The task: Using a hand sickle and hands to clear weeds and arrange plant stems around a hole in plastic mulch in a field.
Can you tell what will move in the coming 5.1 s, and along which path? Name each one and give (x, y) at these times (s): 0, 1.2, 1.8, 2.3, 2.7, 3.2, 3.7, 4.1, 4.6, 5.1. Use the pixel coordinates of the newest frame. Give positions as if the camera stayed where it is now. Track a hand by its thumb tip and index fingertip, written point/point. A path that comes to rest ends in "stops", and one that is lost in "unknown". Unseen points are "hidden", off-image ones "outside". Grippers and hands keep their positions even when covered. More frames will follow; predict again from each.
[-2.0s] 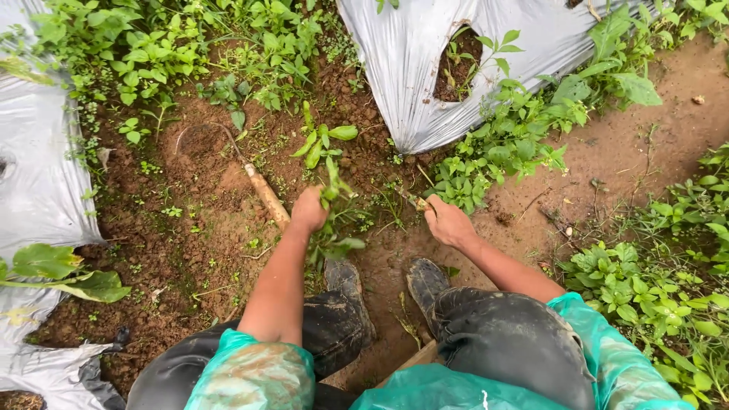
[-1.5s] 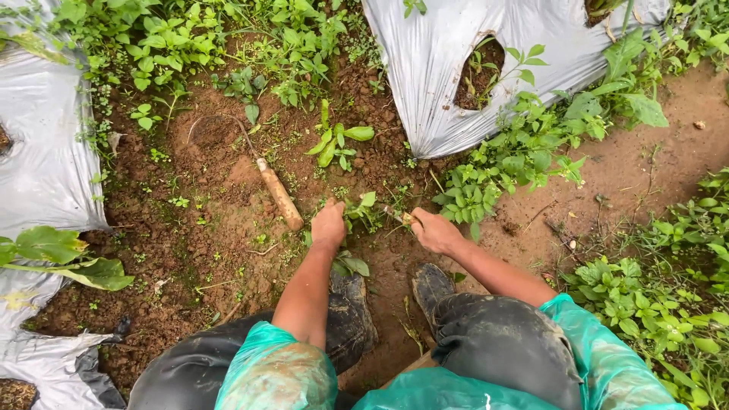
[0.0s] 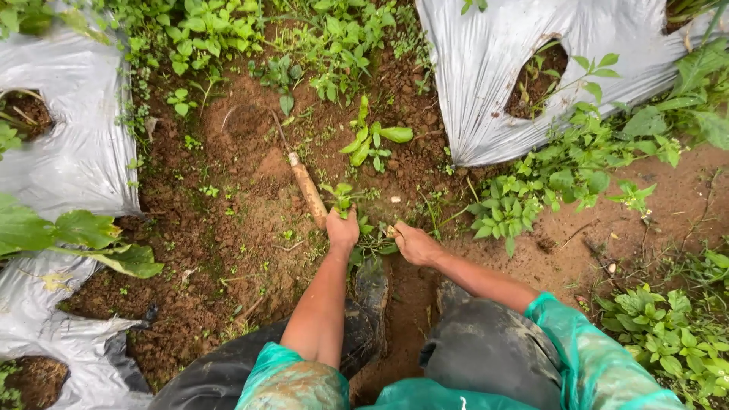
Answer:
small knife: (390, 231) (480, 202) (483, 205) (496, 211) (504, 213) (524, 217) (480, 238) (478, 238) (472, 246) (477, 243)
bunch of leafy weeds: (355, 223) (427, 207) (439, 212) (447, 209) (433, 193) (441, 202) (440, 241) (444, 234) (442, 240) (447, 221)
left hand: (358, 208)/(343, 208) (413, 205)/(409, 204) (425, 197)/(429, 192) (434, 194)/(431, 198) (430, 175)/(423, 179) (441, 195)/(434, 197) (430, 229)/(426, 231) (432, 219)/(429, 220) (428, 222)/(424, 227) (453, 215)/(441, 209)
right hand: (396, 239)/(396, 241) (488, 220)/(485, 223) (491, 223)/(488, 226) (500, 226)/(497, 229) (509, 229)/(506, 231) (527, 237)/(523, 238) (495, 251)/(491, 253) (490, 250)/(487, 251) stops

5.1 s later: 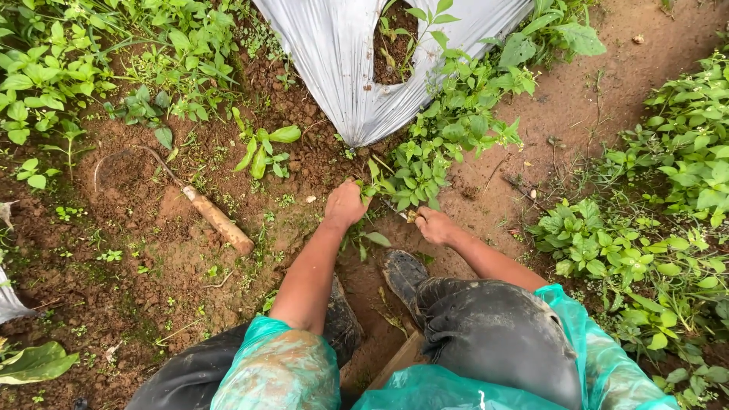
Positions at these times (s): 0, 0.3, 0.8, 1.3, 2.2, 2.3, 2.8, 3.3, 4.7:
small knife: (407, 215) (422, 212) (432, 211) (427, 215) (448, 202) (445, 201) (429, 202) stops
bunch of leafy weeds: (368, 205) (380, 208) (395, 204) (380, 198) (421, 185) (413, 175) (394, 191) stops
left hand: (369, 198)/(360, 196) (371, 205)/(373, 186) (382, 201)/(382, 202) (370, 179)/(364, 185) (407, 187)/(406, 190) (404, 185)/(401, 189) (389, 188)/(379, 191) (389, 188)/(380, 193) (380, 176)/(377, 192)
right hand: (417, 222)/(416, 224) (426, 219)/(426, 222) (435, 220)/(434, 222) (430, 224)/(431, 228) (449, 213)/(448, 214) (450, 211)/(448, 212) (436, 211)/(433, 212) (432, 213)/(431, 213) (427, 209)/(430, 210)

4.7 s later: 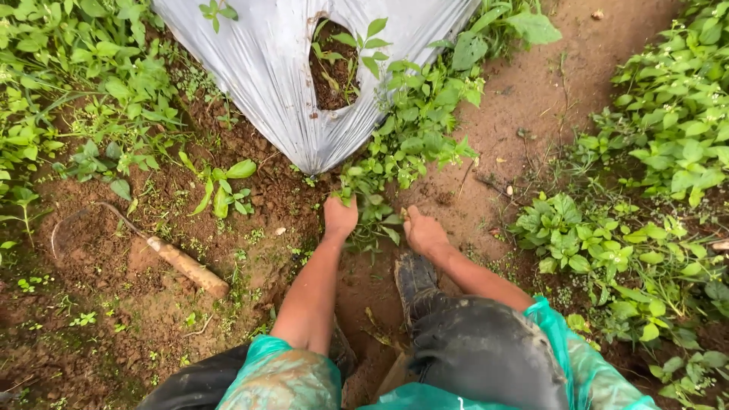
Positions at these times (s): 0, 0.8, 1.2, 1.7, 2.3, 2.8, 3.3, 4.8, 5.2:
small knife: (403, 213) (416, 207) (421, 215) (406, 214) (396, 223) (401, 210) (390, 206) (417, 202) (438, 193)
bunch of leafy weeds: (364, 207) (363, 200) (387, 209) (378, 205) (366, 200) (366, 198) (367, 196) (375, 187) (355, 185)
left hand: (351, 196)/(350, 213) (351, 206)/(346, 198) (375, 218)/(371, 204) (369, 211)/(360, 213) (355, 203)/(352, 208) (352, 208)/(348, 212) (351, 203)/(350, 208) (365, 197)/(348, 186) (343, 194)/(322, 184)
right hand: (403, 224)/(407, 223) (422, 217)/(424, 217) (424, 226)/(426, 227) (409, 225)/(408, 223) (399, 231)/(403, 232) (403, 219)/(404, 220) (391, 215)/(391, 214) (419, 210)/(419, 213) (446, 204)/(444, 205)

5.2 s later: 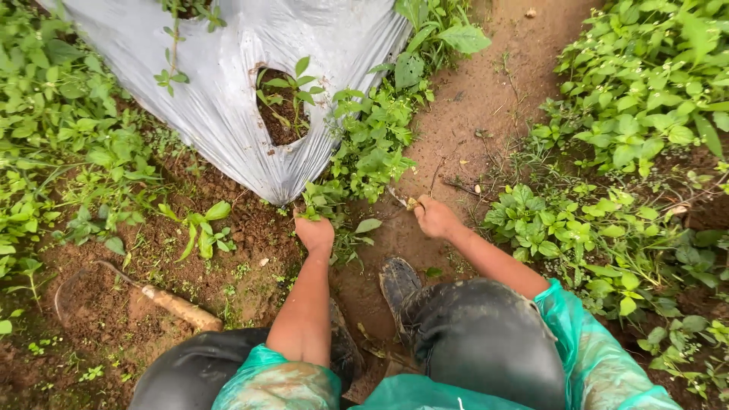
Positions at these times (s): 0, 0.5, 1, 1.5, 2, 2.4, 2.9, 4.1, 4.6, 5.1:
small knife: (407, 202) (442, 151) (409, 195) (385, 218) (367, 217) (365, 219) (373, 222) (363, 217) (358, 216) (353, 214)
bunch of leafy weeds: (328, 207) (310, 194) (324, 169) (358, 185) (367, 182) (366, 183) (367, 185) (365, 182) stops
left hand: (317, 217)/(297, 211) (306, 195)/(306, 205) (309, 179)/(301, 183) (344, 190)/(332, 184) (353, 190)/(345, 196) (346, 194)/(340, 198) stops
right hand: (415, 211)/(415, 212) (463, 169)/(464, 168) (411, 198)/(413, 209) (390, 225)/(389, 226) (367, 225)/(365, 223) (369, 227)/(369, 221) (377, 230)/(375, 227) (365, 223)/(364, 224) (363, 222)/(359, 225) (358, 218)/(362, 214)

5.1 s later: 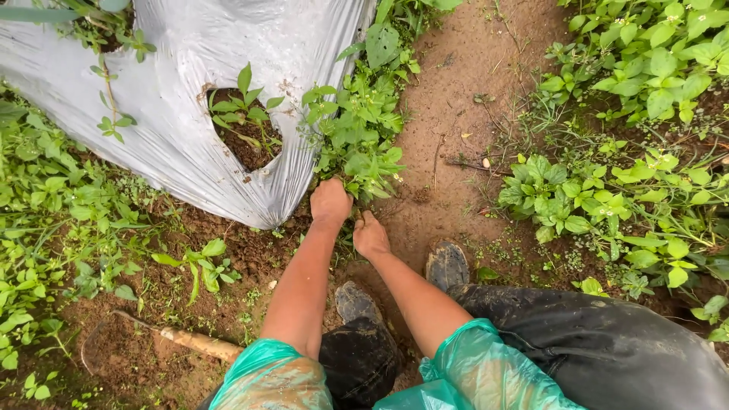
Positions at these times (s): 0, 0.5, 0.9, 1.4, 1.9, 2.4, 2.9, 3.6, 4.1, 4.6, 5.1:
small knife: (357, 214) (375, 205) (359, 206) (349, 214) (340, 207) (334, 207) (334, 206) hidden hidden hidden (349, 208)
bunch of leafy weeds: (360, 174) (341, 167) (320, 154) (362, 145) (348, 142) (347, 141) (350, 141) (349, 140) (346, 145) (344, 141) (359, 148)
left hand: (346, 195)/(339, 197) (324, 182)/(319, 191) (297, 173)/(291, 172) (336, 173)/(326, 171) (322, 159)/(313, 157) (324, 156)/(313, 153) (328, 159)/(318, 156) (327, 158)/(317, 155) (325, 156)/(316, 153) (323, 155)/(316, 150) (330, 151)/(330, 155)
right hand: (362, 218)/(366, 211) (380, 216)/(377, 216) (366, 216)/(361, 210) (352, 225)/(347, 225) (341, 218)/(339, 216) (334, 216)/(344, 212) (327, 211)/(339, 208) (337, 207)/(344, 203) (338, 212)/(343, 211) (337, 206)/(328, 214) (350, 215)/(358, 212)

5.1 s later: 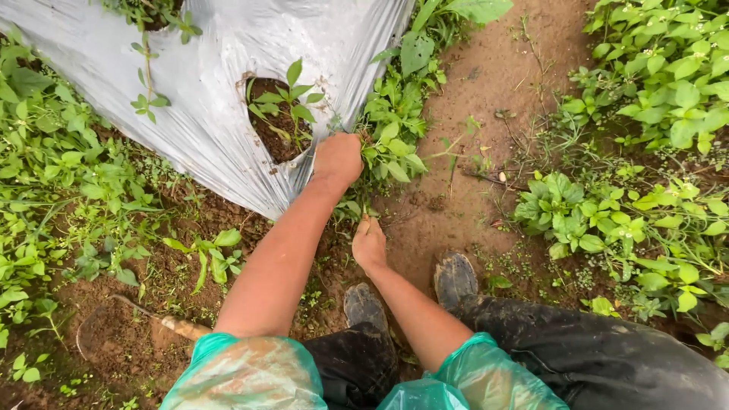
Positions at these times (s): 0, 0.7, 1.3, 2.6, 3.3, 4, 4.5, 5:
small knife: (364, 212) (401, 216) (400, 225) (405, 204) (400, 203) (394, 190) stops
bunch of leafy weeds: (382, 154) (407, 157) (419, 163) (363, 130) (408, 161) (397, 156) (397, 152) (390, 135)
left hand: (353, 154)/(352, 158) (394, 159)/(382, 171) (410, 180)/(391, 176) (372, 141)/(354, 145) (383, 177)/(385, 148) (381, 171)/(368, 166) (380, 166)/(373, 177) (378, 153)/(369, 155)
right hand: (367, 220)/(372, 217) (403, 225)/(392, 235) (401, 231)/(398, 239) (406, 213)/(400, 215) (404, 210)/(398, 214) (399, 197)/(392, 203) stops

